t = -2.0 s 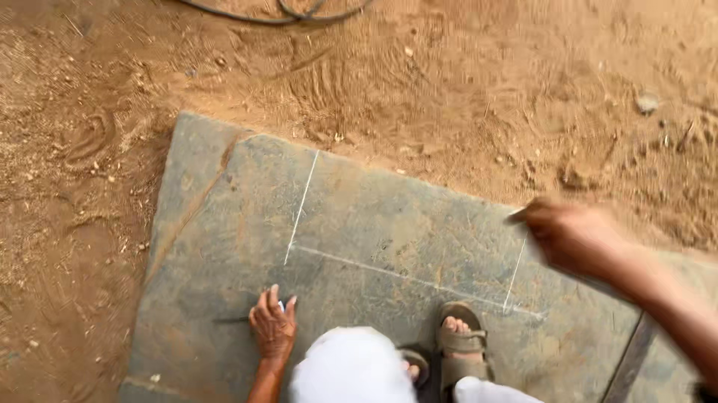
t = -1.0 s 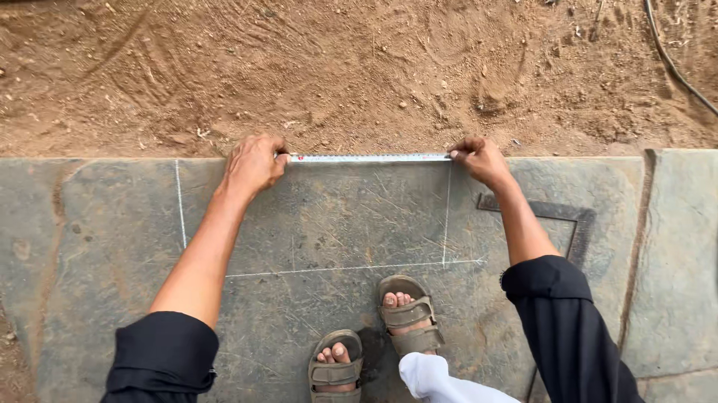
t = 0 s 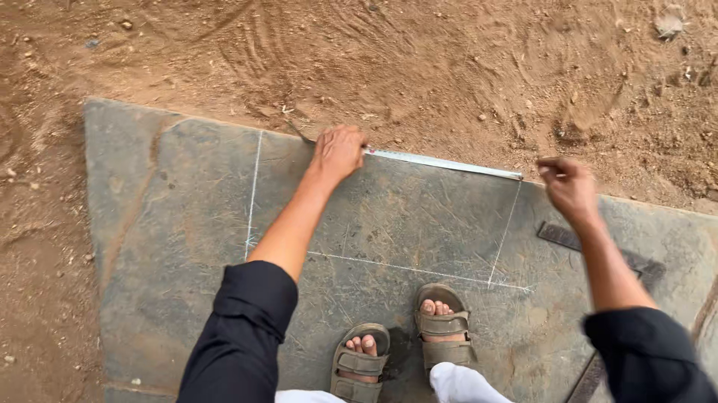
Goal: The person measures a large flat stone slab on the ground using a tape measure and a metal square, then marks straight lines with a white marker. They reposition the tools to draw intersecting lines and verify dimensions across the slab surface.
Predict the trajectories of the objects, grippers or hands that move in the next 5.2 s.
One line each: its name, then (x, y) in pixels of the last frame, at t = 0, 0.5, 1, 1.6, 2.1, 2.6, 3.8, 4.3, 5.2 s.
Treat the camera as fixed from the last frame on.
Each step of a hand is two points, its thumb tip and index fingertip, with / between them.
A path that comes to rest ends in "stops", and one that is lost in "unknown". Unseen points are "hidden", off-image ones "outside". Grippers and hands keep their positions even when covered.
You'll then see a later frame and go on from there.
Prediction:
blue and white tape measure: (421, 160) (423, 161) (402, 160) (398, 159) (398, 158) stops
right hand: (539, 168)/(535, 162) (513, 183)/(509, 175) (416, 172)/(419, 169) (421, 170)/(420, 166) (423, 168)/(421, 162) (419, 167)/(420, 160) (415, 167)/(414, 161) (413, 164)/(413, 156) (412, 162)/(412, 154)

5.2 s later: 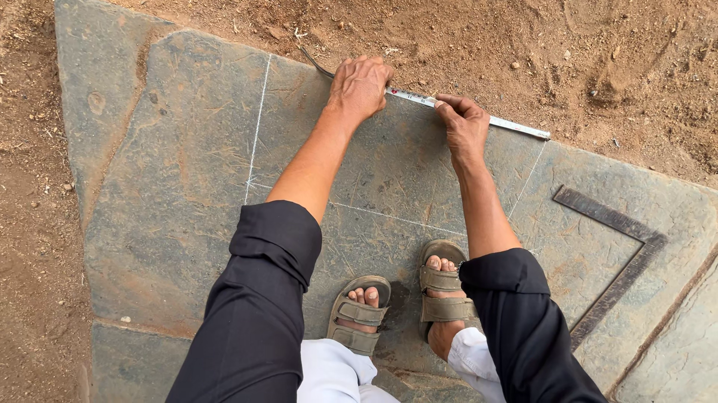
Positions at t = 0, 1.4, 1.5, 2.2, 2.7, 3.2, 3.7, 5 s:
blue and white tape measure: (415, 97) (411, 97) (411, 97) (410, 97) (409, 96) (456, 92) (425, 149) (394, 99)
white chalk marker: (439, 103) (430, 107) (431, 108) (431, 106) (429, 106) (426, 131) hidden hidden
left hand: (376, 97)/(383, 84) (376, 93)/(383, 85) (378, 95)/(383, 86) (377, 94)/(384, 84) (377, 91)/(382, 84) (418, 105)/(411, 98) (417, 97)/(406, 107) (303, 57)/(303, 81)
right hand: (437, 105)/(437, 96) (430, 109)/(431, 101) (431, 111)/(432, 103) (432, 108)/(432, 101) (431, 108)/(428, 105) (429, 129)/(422, 123) (428, 129)/(418, 140) (455, 119)/(477, 118)

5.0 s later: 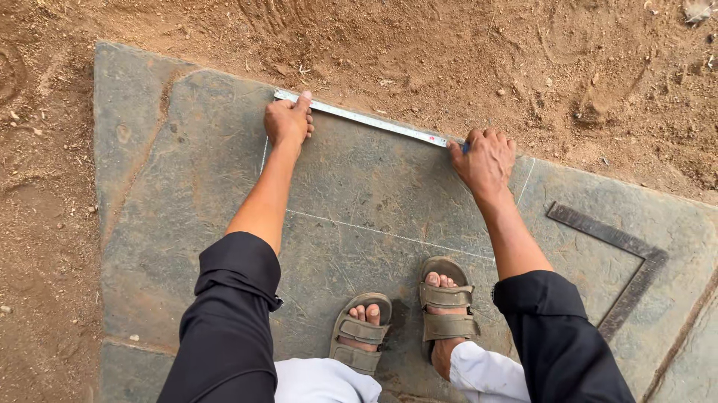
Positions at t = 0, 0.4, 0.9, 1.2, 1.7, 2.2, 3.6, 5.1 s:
blue and white tape measure: (393, 128) (413, 151) (440, 140) (426, 130) (420, 127) (395, 116) (419, 126) (418, 127)
white chalk marker: hidden hidden hidden hidden (445, 159) (401, 148) (411, 159) (427, 154)
left hand: (309, 92)/(309, 113) (419, 130)/(413, 133) (395, 137)/(391, 130) (365, 116)/(362, 112) (359, 112)/(354, 116) (364, 110)/(363, 108) (360, 115)/(361, 112) (362, 118)/(361, 114)
right hand: (450, 145)/(471, 144) (414, 147)/(413, 158) (472, 145)/(462, 155) (466, 141)/(461, 152) (444, 157)/(449, 156) (406, 153)/(408, 145) (416, 161)/(419, 157) (431, 157)/(434, 151)

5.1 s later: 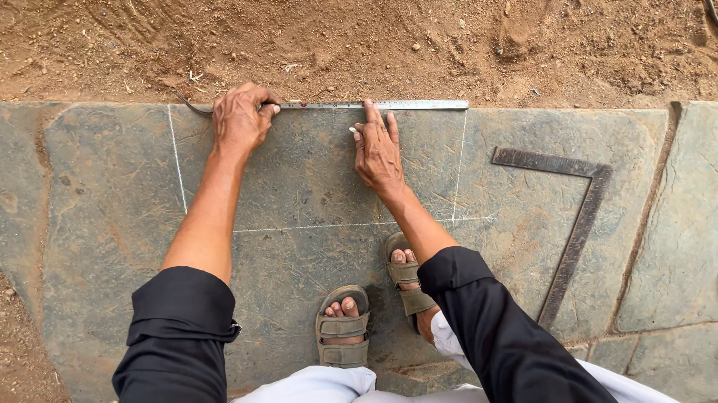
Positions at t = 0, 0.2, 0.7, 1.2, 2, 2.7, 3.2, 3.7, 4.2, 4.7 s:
blue and white tape measure: (337, 105) (336, 106) (326, 102) (320, 103) (317, 101) (317, 100) (316, 101) (316, 101) (287, 72) (275, 233)
white chalk marker: (353, 131) (354, 132) (357, 109) (348, 108) (340, 105) (341, 104) (341, 104) (343, 121) hidden hidden
left hand: (276, 110)/(273, 107) (277, 108)/(276, 105) (278, 102)/(279, 100) (283, 101)/(281, 102) (284, 100)/(283, 100) (286, 102)/(283, 102) (285, 101)/(284, 102) (281, 100)/(280, 101) (279, 77)/(274, 77) (274, 210)/(285, 220)
right hand: (357, 133)/(359, 126) (359, 134)/(361, 126) (360, 114)/(360, 110) (348, 110)/(347, 104) (342, 106)/(344, 103) (344, 106)/(345, 103) (344, 106)/(346, 105) (351, 114)/(354, 117) (449, 124)/(446, 114) (450, 118)/(447, 105)

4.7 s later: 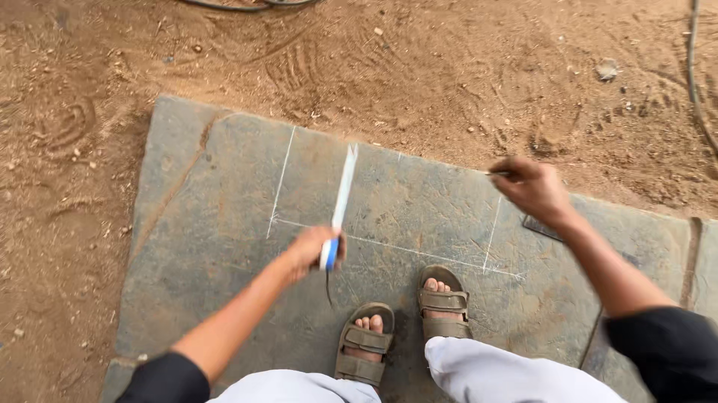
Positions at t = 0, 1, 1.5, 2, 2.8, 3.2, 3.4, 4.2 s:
blue and white tape measure: (331, 249) (312, 324) (313, 330) (363, 277) (382, 246) stops
white chalk marker: hidden (401, 159) (399, 160) hidden hidden hidden hidden (410, 249)
left hand: (336, 229)/(341, 240) (311, 304)/(320, 308) (315, 310)/(324, 315) (370, 280)/(369, 274) (326, 234)/(325, 230) (330, 232)/(327, 230) stops
right hand: (494, 179)/(492, 170) (405, 160)/(403, 156) (403, 161)/(402, 158) (380, 285)/(376, 279) (487, 267)/(495, 267) (490, 267)/(497, 267) (490, 266)/(499, 266) (409, 253)/(407, 246)

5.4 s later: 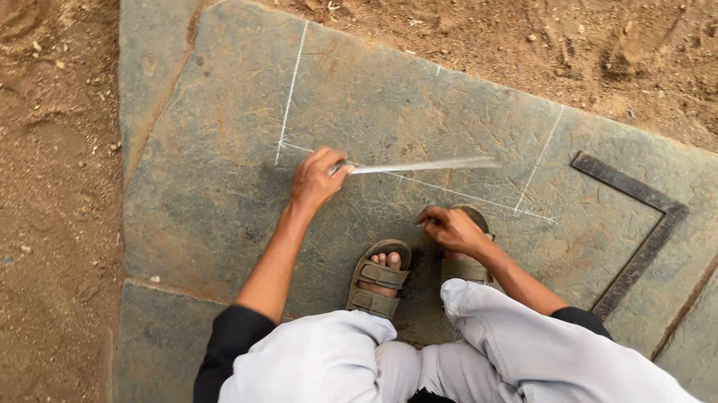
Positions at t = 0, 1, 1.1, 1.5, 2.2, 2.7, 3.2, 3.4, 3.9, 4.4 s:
blue and white tape measure: (365, 169) (310, 231) stops
white chalk marker: (424, 223) (465, 97) (450, 83) (646, 220) (613, 297) hidden hidden hidden (445, 142) (423, 36)
dark L-shaped metal square: (664, 229) (664, 229) (664, 229) (664, 229) (653, 228) (717, 258) (567, 21) (418, 92) (382, 124) (392, 126)
left hand: (349, 169)/(343, 164) (322, 245)/(298, 205) (319, 246)/(297, 207) (319, 250)/(295, 211) (364, 196)/(363, 183) (387, 219)/(386, 199) (371, 201)/(360, 158) (360, 266)/(344, 241) (332, 269)/(313, 251) (343, 289)/(329, 253)
right hand: (429, 226)/(422, 221) (469, 101)/(469, 95) (452, 84)/(452, 79) (625, 212)/(647, 206) (588, 278)/(610, 297) (713, 211)/(717, 210) (451, 118)/(447, 118) (380, 179)/(377, 182) (445, 160)/(439, 156) (420, 70)/(413, 46)

